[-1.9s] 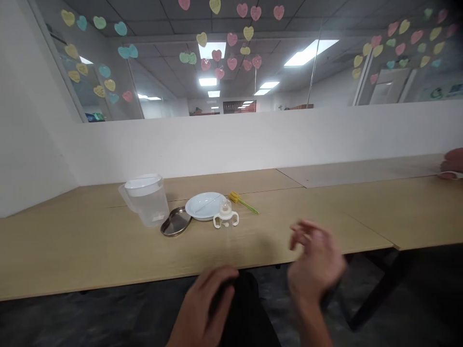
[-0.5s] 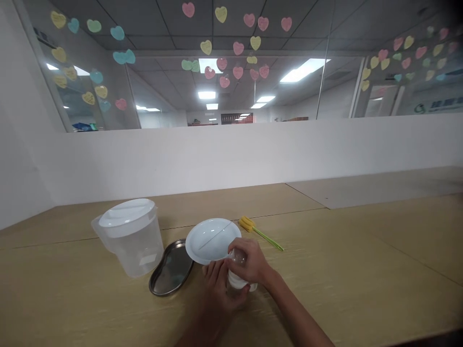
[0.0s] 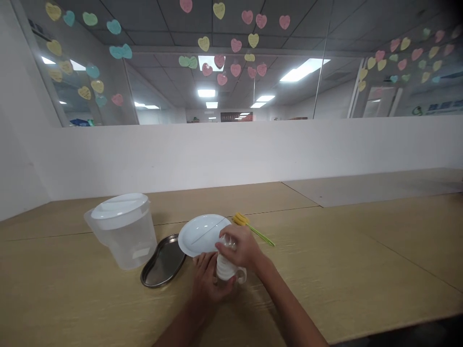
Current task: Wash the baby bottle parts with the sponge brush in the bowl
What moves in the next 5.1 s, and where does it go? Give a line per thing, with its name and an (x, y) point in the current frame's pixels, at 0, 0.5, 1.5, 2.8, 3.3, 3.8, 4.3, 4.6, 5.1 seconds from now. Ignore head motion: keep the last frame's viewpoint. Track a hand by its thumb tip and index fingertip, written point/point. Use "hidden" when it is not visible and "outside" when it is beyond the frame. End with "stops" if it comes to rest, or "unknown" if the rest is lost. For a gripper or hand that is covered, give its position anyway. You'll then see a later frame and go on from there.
white bottle collar ring: (226, 268) (226, 268) (226, 268) (222, 267) (227, 268) (229, 265) (230, 259) (228, 242) (224, 204)
clear silicone nipple: (231, 251) (231, 251) (231, 251) hidden (227, 260) (228, 256) (229, 251) (228, 233) (229, 199)
clear dome bottle cap: (227, 243) (220, 224) (212, 234) (213, 240) stops
left hand: (231, 272)/(222, 256) (232, 276)/(225, 257) (232, 275)/(224, 256) (233, 277)/(226, 259) (237, 280)/(227, 258) (238, 279)/(227, 257) (234, 277)/(223, 254) (233, 277)/(223, 252) (219, 222)/(206, 203)
right hand: (219, 243)/(222, 240) (213, 227)/(214, 215) (210, 248)/(207, 228) (223, 275)/(224, 263) (216, 259)/(231, 252) (233, 252)/(236, 255) (234, 246)/(226, 256) (232, 233)/(225, 233) (230, 197)/(227, 197)

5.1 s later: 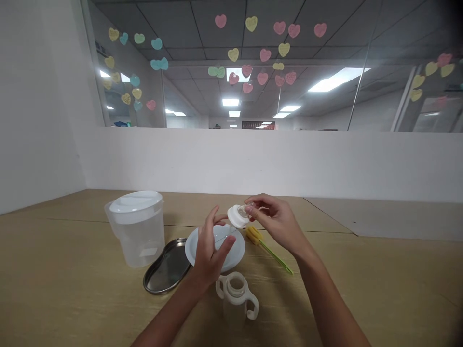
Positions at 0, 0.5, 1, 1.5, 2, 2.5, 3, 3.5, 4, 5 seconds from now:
white bottle collar ring: (238, 217) (223, 218) (241, 209) (235, 217) (231, 222) (229, 225) (222, 231) (219, 230) (216, 231) (223, 232)
clear silicone nipple: (245, 211) (232, 217) (249, 208) (242, 215) (239, 219) (237, 224) (230, 230) (223, 236) (220, 235) (227, 236)
left hand: (231, 236)/(218, 211) (230, 219)/(222, 204) (213, 220)/(220, 214) (216, 241)/(222, 233) (212, 241)/(215, 237) (211, 243)/(214, 239) (228, 240)/(224, 223) (220, 234)/(222, 225) (218, 232)/(219, 226) (226, 235)/(225, 223)
right hand: (245, 209)/(243, 208) (226, 217)/(224, 212) (243, 207)/(243, 204) (236, 215)/(237, 212) (233, 221)/(233, 217) (232, 226)/(232, 221) (223, 235)/(228, 229) (222, 231)/(220, 226) (217, 233)/(216, 229) (225, 229)/(223, 229)

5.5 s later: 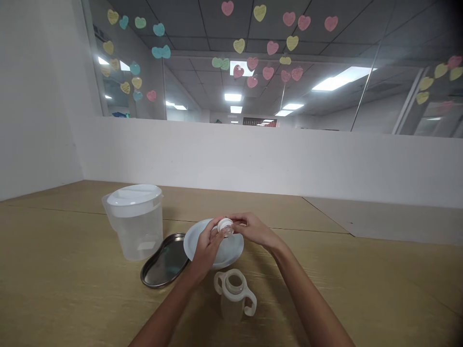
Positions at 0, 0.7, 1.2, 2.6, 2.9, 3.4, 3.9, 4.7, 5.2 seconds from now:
white bottle collar ring: (225, 227) (218, 225) (221, 225) (219, 228) (220, 229) (218, 229) (218, 228) (210, 242) hidden
left hand: (225, 228)/(225, 218) (221, 225)/(219, 215) (219, 226)/(218, 216) (217, 226)/(219, 219) (218, 227)/(221, 220) (215, 224)/(218, 220) (214, 223)/(217, 218) (209, 246)/(215, 239) (205, 250)/(213, 236)
right hand: (229, 226)/(220, 223) (224, 224)/(215, 221) (222, 229)/(216, 219) (225, 225)/(220, 218) (225, 227)/(225, 220) (227, 227)/(229, 221) (229, 223)/(231, 221) (234, 241)/(229, 236) (234, 241)/(228, 239)

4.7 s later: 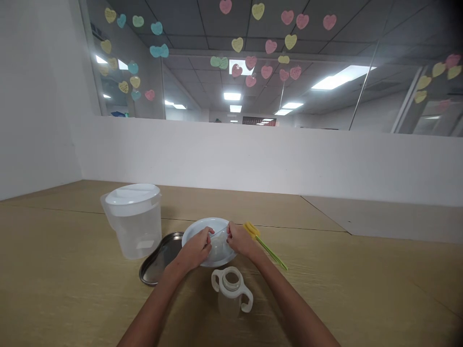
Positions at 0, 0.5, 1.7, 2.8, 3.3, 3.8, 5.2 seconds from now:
clear plastic pitcher with white lid: (135, 221) (135, 221) (135, 221) hidden (133, 226) (127, 206) (169, 220)
white bottle collar ring: (208, 241) hidden hidden (205, 251) stops
right hand: (233, 240)/(227, 235) (232, 240)/(226, 237) (267, 239)/(263, 239) (248, 264)/(244, 265) (241, 262)/(240, 275) (247, 255)/(242, 263) (269, 259)/(263, 267)

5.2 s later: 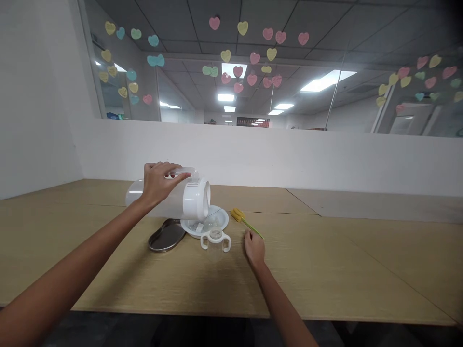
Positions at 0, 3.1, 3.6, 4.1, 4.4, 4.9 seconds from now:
clear plastic pitcher with white lid: (172, 198) (137, 204) (142, 205) stops
left hand: (190, 175)/(183, 172) (104, 196)/(107, 202) (110, 195)/(112, 203) (129, 200)/(115, 193) (207, 206)/(209, 209) (213, 218)/(216, 217)
right hand: (249, 231)/(245, 239) (244, 234)/(242, 243) (243, 234)/(242, 244) (244, 232)/(243, 240) (252, 224)/(252, 222) (251, 228)/(250, 230)

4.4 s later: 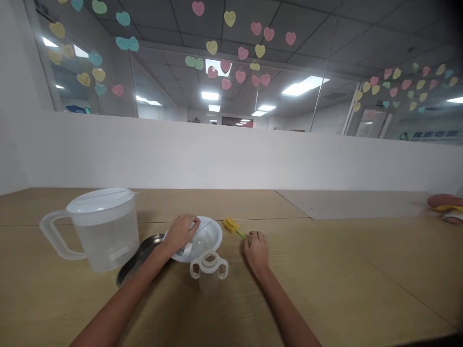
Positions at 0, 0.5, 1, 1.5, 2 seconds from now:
yellow sponge brush with green handle: (241, 234) (243, 235) (243, 235) (223, 200) (213, 187)
clear silicone nipple: hidden hidden hidden (200, 195) (183, 191)
left hand: (198, 223)/(199, 225) (204, 235)/(208, 233) (202, 230)/(209, 223) (202, 199)/(200, 188) (191, 189)/(179, 187)
right hand: (249, 239)/(249, 236) (248, 242)/(247, 244) (248, 241)/(246, 244) (230, 208)/(227, 214) (221, 196)/(221, 205)

